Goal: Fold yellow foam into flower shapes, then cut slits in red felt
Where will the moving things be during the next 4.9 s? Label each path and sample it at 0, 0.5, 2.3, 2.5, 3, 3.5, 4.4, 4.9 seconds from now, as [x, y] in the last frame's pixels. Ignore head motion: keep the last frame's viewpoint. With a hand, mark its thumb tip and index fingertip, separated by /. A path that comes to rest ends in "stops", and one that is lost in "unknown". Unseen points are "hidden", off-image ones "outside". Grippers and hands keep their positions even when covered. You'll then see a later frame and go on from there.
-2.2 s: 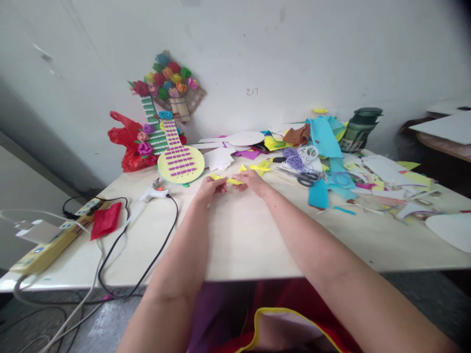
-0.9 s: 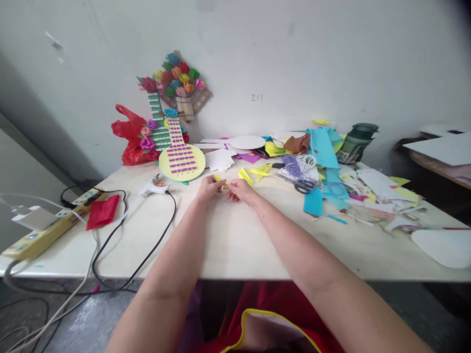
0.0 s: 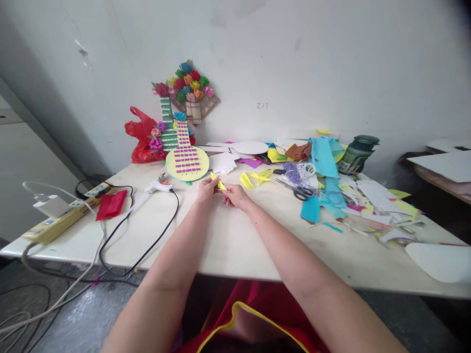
folded yellow strip: [219, 182] [216, 185] [227, 170] [226, 170] [225, 170] [227, 168] [217, 169] [215, 171]
white paper sheet: [223, 163] [223, 163] [223, 163] [223, 159] [229, 152] [308, 126] [323, 138] [323, 138]
left hand: [221, 177]/[220, 182] [213, 174]/[213, 178] [227, 168]/[225, 172] [225, 168]/[224, 172] [226, 167]/[225, 170] [228, 166]/[227, 170] [214, 169]/[215, 170] [213, 168]/[213, 169]
right hand: [221, 191]/[221, 195] [219, 194]/[221, 201] [240, 166]/[237, 165] [234, 164]/[234, 164] [240, 159]/[241, 161] [284, 140]/[286, 138] [230, 174]/[226, 172] [233, 169]/[231, 169]

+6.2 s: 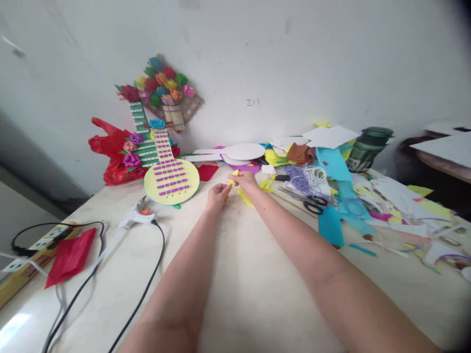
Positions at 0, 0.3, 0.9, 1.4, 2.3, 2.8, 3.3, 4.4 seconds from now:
folded yellow strip: [231, 181] [234, 183] [223, 184] [223, 184] [228, 180] [223, 181] [210, 179] [220, 180]
second folded yellow strip: [244, 196] [244, 196] [246, 195] [243, 187] [233, 179] [229, 181] [215, 180] [226, 180]
crossed yellow scraps: [266, 184] [266, 184] [266, 184] [266, 184] [266, 184] [262, 187] [260, 189] [254, 174]
left hand: [232, 184]/[228, 190] [232, 187]/[229, 193] [224, 184]/[223, 189] [223, 184]/[223, 189] [230, 182]/[230, 184] [227, 183]/[225, 184] [214, 183]/[212, 183] [223, 183]/[221, 184]
right hand: [228, 175]/[232, 179] [235, 171]/[238, 174] [241, 193]/[247, 189] [247, 194]/[247, 189] [236, 188]/[234, 191] [244, 179]/[242, 179] [265, 188]/[255, 177] [253, 178]/[251, 171]

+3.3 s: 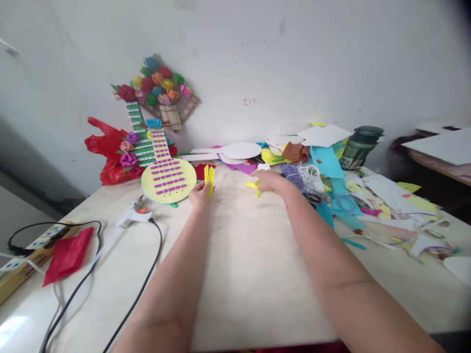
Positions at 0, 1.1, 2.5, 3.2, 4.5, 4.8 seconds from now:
folded yellow strip: [207, 177] [216, 179] [236, 183] [222, 166] [219, 168] [227, 170]
second folded yellow strip: [212, 178] [222, 179] [240, 181] [225, 168] [222, 166] [231, 168]
crossed yellow scraps: [255, 186] [249, 172] [244, 174] hidden [221, 169] [230, 171]
left hand: [211, 182]/[209, 182] [219, 182]/[218, 183] [227, 181]/[225, 179] [212, 179]/[211, 181] [205, 178]/[211, 180] [198, 181]/[206, 180]
right hand: [261, 187]/[251, 175] [249, 176]/[247, 170] [236, 178]/[239, 176] [230, 173]/[228, 170] [229, 171]/[226, 170] [216, 181]/[216, 180]

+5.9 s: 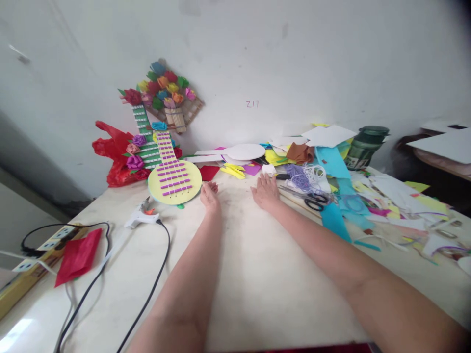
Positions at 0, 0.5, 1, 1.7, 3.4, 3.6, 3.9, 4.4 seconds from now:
red felt sheet: [209, 173] [209, 173] [209, 173] [209, 173] [238, 201] [239, 202] [242, 201] [240, 209]
left hand: [202, 182]/[212, 183] [197, 185]/[203, 184] [199, 185]/[204, 184] [204, 181]/[207, 181] [226, 188]/[226, 192] unknown
right hand: [252, 188]/[258, 179] [223, 186]/[221, 187] [210, 183]/[210, 183] [218, 175]/[215, 174] [244, 191]/[245, 193] stops

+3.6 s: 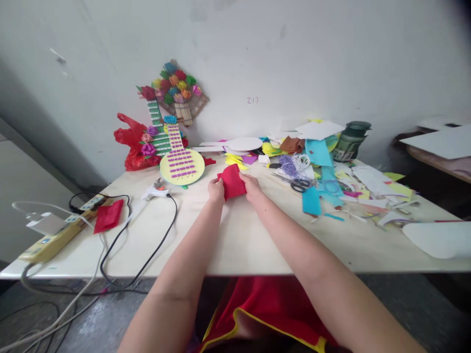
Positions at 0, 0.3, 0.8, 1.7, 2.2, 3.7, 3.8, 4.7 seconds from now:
red felt sheet: [233, 181] [235, 182] [232, 186] [232, 178] [232, 181] [233, 187] [231, 192] [225, 179]
right hand: [238, 173]/[238, 175] [239, 174]/[237, 173] [236, 175]/[236, 175] [255, 169]/[256, 174] [255, 174]/[260, 172] [237, 171]/[251, 160] [231, 184]/[235, 166] [233, 179]/[235, 184]

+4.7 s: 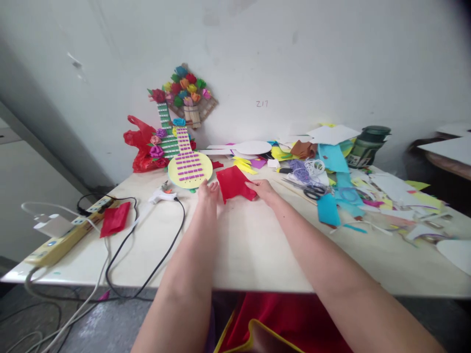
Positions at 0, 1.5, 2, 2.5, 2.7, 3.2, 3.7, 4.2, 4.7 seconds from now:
yellow lute-shaped craft with purple stripes: [189, 166] hidden [176, 163] [176, 163] [176, 163] [175, 163] [174, 160] stops
white glue gun: [163, 195] [163, 195] [153, 200] stops

